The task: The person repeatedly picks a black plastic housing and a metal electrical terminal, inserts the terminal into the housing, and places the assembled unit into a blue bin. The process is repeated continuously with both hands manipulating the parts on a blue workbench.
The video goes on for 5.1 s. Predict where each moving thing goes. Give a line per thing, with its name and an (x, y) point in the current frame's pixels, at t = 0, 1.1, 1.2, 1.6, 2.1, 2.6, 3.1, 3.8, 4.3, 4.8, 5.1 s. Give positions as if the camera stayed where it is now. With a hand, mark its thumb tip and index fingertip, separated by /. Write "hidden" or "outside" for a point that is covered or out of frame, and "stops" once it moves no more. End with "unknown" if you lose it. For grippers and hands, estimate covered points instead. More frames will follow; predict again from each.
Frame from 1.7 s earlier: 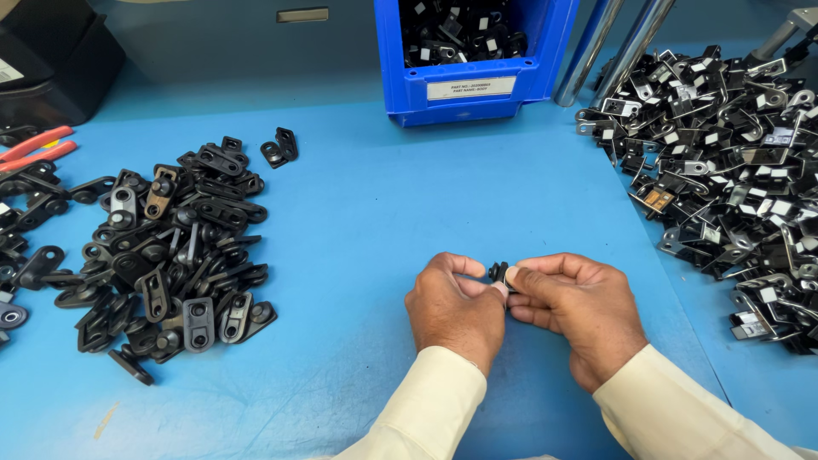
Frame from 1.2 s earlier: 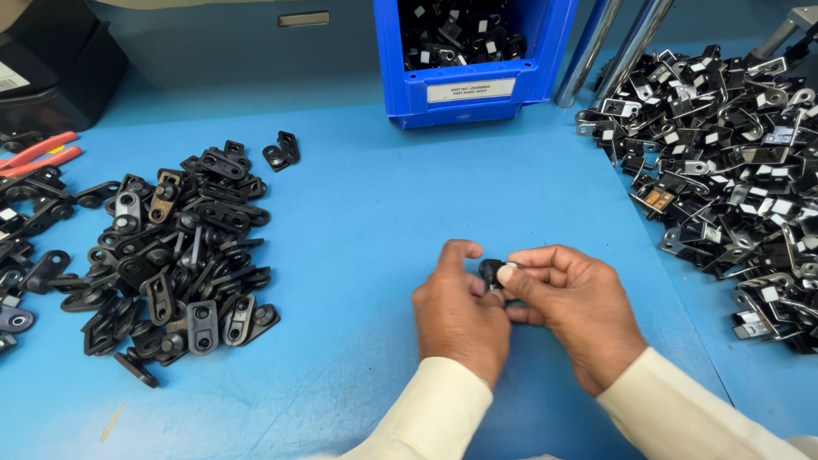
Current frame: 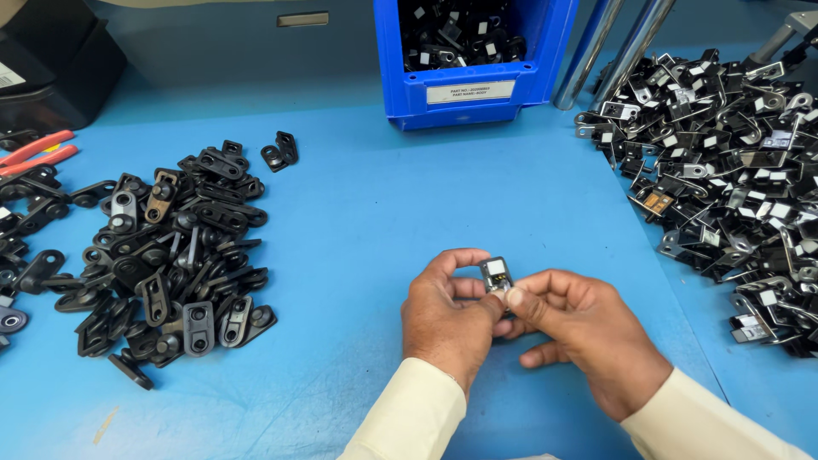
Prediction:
black plastic housing: (495, 279) (481, 272) (488, 280) (503, 278) (503, 266) (502, 268) (498, 279) (512, 287) (496, 292) hidden hidden
metal terminal with white square: (498, 279) (480, 274) (486, 279) (515, 278) (512, 265) (512, 268) (512, 272) (512, 277) (505, 287) hidden hidden
left hand: (501, 295)/(490, 263) (493, 274)/(459, 265) (503, 280)/(469, 271) (507, 265)/(502, 272) (513, 270)/(501, 259) (510, 264)/(496, 260) (514, 273)/(503, 274) (483, 255)/(484, 265) (488, 301)/(488, 283) (428, 328)/(430, 309) (259, 228)/(271, 220)
right hand: (519, 293)/(512, 308) (514, 288)/(505, 293) (517, 287)/(506, 290) (541, 267)/(525, 284) (534, 267)/(523, 255) (532, 273)/(523, 275) (520, 269)/(518, 272) (540, 267)/(528, 269) (530, 280)/(517, 283) (524, 108)/(526, 101) (562, 322)/(548, 312)

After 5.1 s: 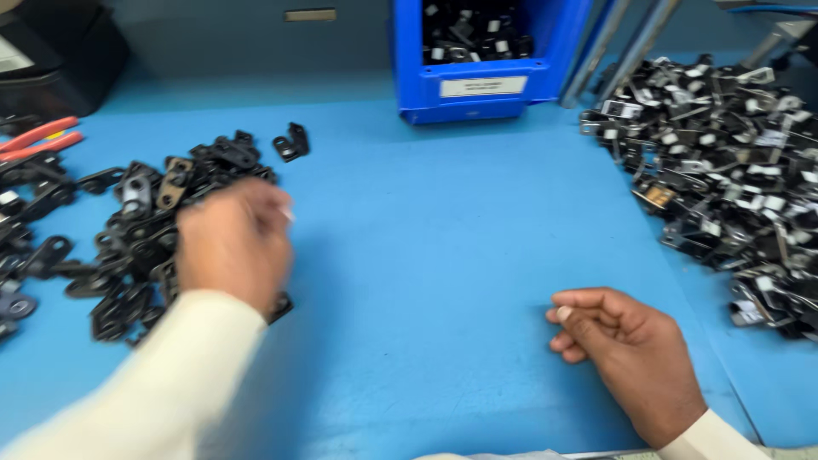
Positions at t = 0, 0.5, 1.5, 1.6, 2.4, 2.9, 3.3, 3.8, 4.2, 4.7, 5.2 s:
black plastic housing: (299, 138) (305, 135) (500, 279) (502, 281) (507, 279) (533, 291) (525, 290) (539, 278) (530, 272) stops
metal terminal with white square: (656, 197) (656, 197) (567, 249) (562, 251) (565, 257) (547, 281) (540, 293) (550, 274) (541, 272) (537, 273) (533, 274)
left hand: (269, 217)/(281, 210) (303, 159)/(306, 126) (490, 279)/(481, 267) (491, 275)/(483, 269) (488, 272)/(483, 277) (510, 284)/(515, 296) (505, 276)/(511, 289) (529, 288)/(532, 276) (537, 288)/(518, 256) (525, 286)/(517, 265) (532, 286)/(520, 259)
right hand: (566, 312)/(552, 303) (624, 333)/(607, 326) (551, 270)/(552, 232) (543, 270)/(545, 239) (558, 272)/(568, 243) (541, 299)/(550, 273) (536, 312)/(535, 279) (549, 287)/(544, 272) (557, 278)/(546, 274) (540, 272)/(537, 268) (540, 276)/(539, 292)

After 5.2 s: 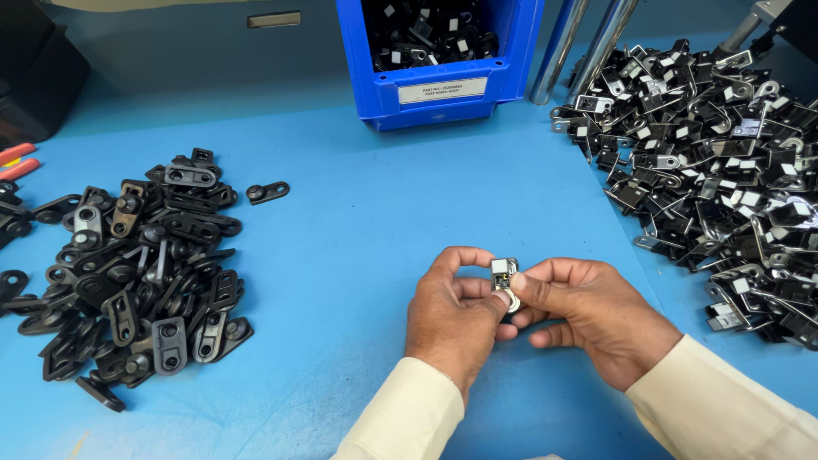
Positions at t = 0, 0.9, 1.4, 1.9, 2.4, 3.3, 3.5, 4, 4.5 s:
black plastic housing: (504, 284) (495, 296) (474, 281) (488, 278) (477, 295) (485, 280) (482, 280) (483, 278) (472, 296)
metal terminal with white square: (505, 282) (497, 295) (476, 280) (494, 277) (478, 295) (486, 279) (486, 279) (482, 281) (474, 298)
left hand: (506, 295)/(494, 266) (500, 306)/(487, 277) (483, 292)/(475, 261) (496, 291)/(483, 268) (485, 305)/(473, 280) (494, 292)/(480, 263) (489, 292)/(479, 266) (494, 283)/(466, 268) (495, 287)/(483, 276)
right hand: (517, 282)/(517, 298) (516, 289)/(513, 305) (502, 300)/(497, 286) (513, 291)/(501, 305) (528, 256)/(521, 288) (508, 289)/(500, 305) (507, 291)/(498, 305) (509, 298)/(501, 300) (501, 300)/(503, 310)

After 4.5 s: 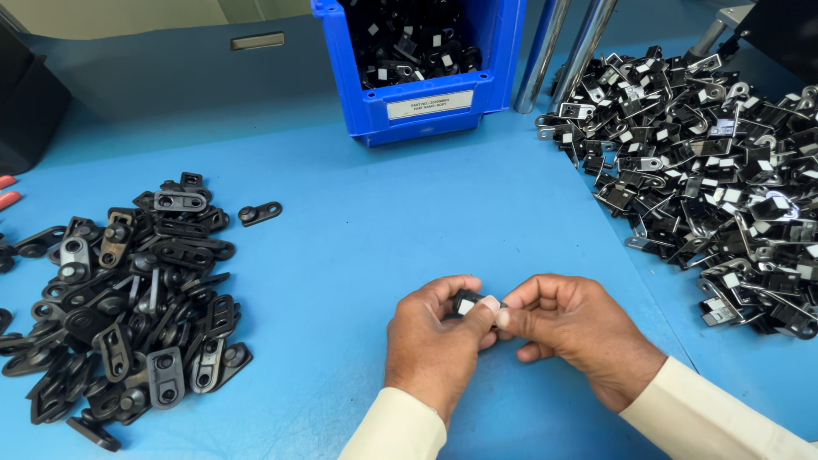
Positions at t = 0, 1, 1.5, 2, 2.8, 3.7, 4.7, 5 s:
black plastic housing: (470, 305) (484, 296) (479, 286) (481, 285) (494, 284) hidden hidden hidden
metal terminal with white square: (473, 308) (487, 298) (487, 282) (488, 282) (499, 280) hidden hidden hidden
black plastic housing: (261, 213) (261, 213) (261, 213) (261, 213) (261, 213) (261, 213) (453, 311) (448, 301)
metal terminal with white square: hidden hidden hidden hidden hidden hidden (558, 120) (551, 230)
left hand: (494, 295)/(480, 285) (488, 284)/(478, 281) (480, 280)/(471, 285) (484, 280)/(475, 282) (489, 295)/(476, 271) (258, 219)/(256, 193) (449, 301)/(451, 299) (434, 302)/(435, 278)
right hand: (500, 308)/(502, 318) (501, 293)/(501, 303) (500, 284)/(493, 300) (501, 296)/(493, 300) (522, 281)/(515, 288) (507, 289)/(497, 283) (567, 128)/(580, 115) (568, 230)/(557, 213)

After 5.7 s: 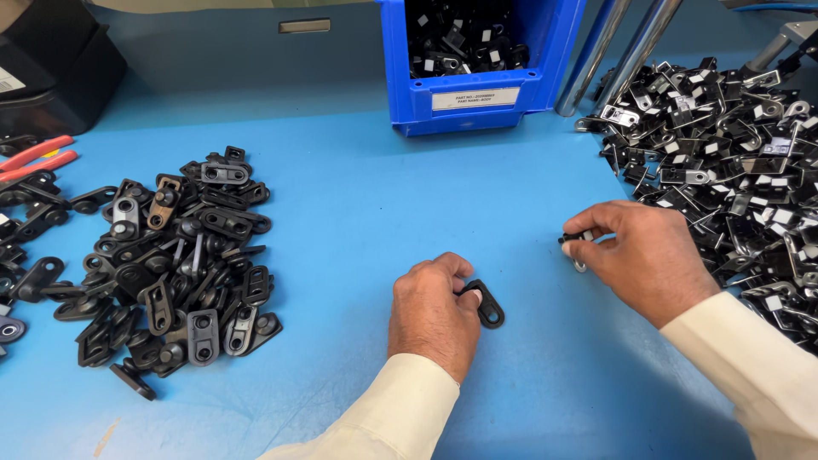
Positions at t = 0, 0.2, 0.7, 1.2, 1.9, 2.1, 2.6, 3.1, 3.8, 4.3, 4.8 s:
black plastic housing: (483, 304) (484, 303) (500, 300) (543, 306) (529, 300) (529, 296) (529, 287) (525, 286) (524, 293) (535, 302) (531, 303)
metal terminal with white square: (578, 245) (572, 249) (561, 247) (549, 292) (539, 310) (543, 299) (536, 292) (528, 288) (523, 295) (533, 302) (526, 302)
left hand: (471, 298)/(469, 276) (472, 292)/(474, 284) (483, 291)/(480, 294) (510, 292)/(512, 301) (507, 298)/(513, 303) (528, 310)/(519, 304) (543, 312)/(514, 275) (529, 299)/(506, 284) (514, 306)/(505, 278) (539, 317)/(525, 283) (528, 311)/(518, 264)
right hand: (568, 253)/(571, 235) (566, 260)/(560, 232) (555, 255)/(563, 230) (552, 312)/(557, 283) (542, 326)/(536, 287) (543, 313)/(542, 289) (558, 289)/(547, 289) (549, 287)/(542, 286) (548, 283)/(539, 284) (545, 294)/(549, 312) (545, 304)/(546, 305)

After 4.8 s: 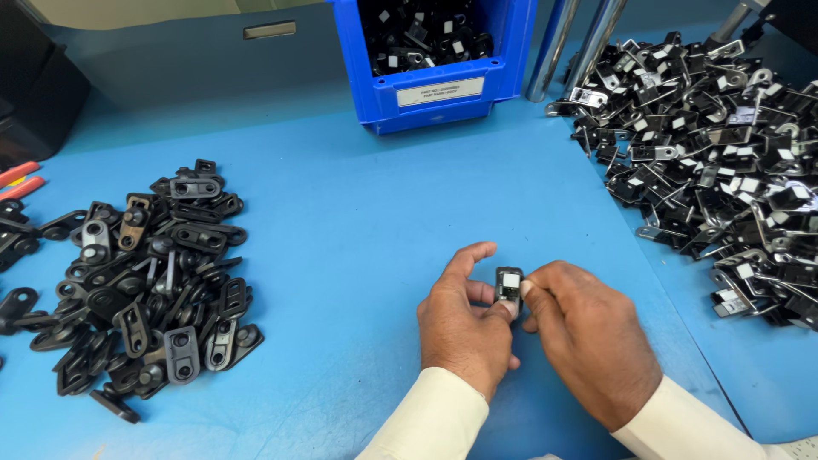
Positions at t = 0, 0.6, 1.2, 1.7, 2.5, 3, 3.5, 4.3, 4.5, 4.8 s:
black plastic housing: (509, 291) (502, 279) (503, 278) (509, 290) (504, 271) (516, 271) (512, 275) hidden hidden hidden
metal terminal with white square: (510, 290) (505, 278) (501, 278) (516, 295) (516, 274) (519, 272) (517, 269) hidden hidden hidden
left hand: (512, 299)/(499, 253) (512, 291)/(498, 259) (520, 281)/(491, 264) (516, 282)/(505, 269) (508, 269)/(490, 262) (502, 259)/(499, 264) (470, 252)/(482, 262) (395, 275)/(400, 267) (252, 223)/(257, 208) (247, 205)/(229, 204)
right hand: (529, 290)/(530, 291) (528, 287)/(517, 296) (534, 291)/(524, 297) (536, 292)/(531, 293) (530, 280)/(521, 283) (537, 277)/(529, 272) (541, 267)/(530, 271) (497, 91)/(494, 87) (537, 262)/(528, 257) (558, 303)/(550, 296)

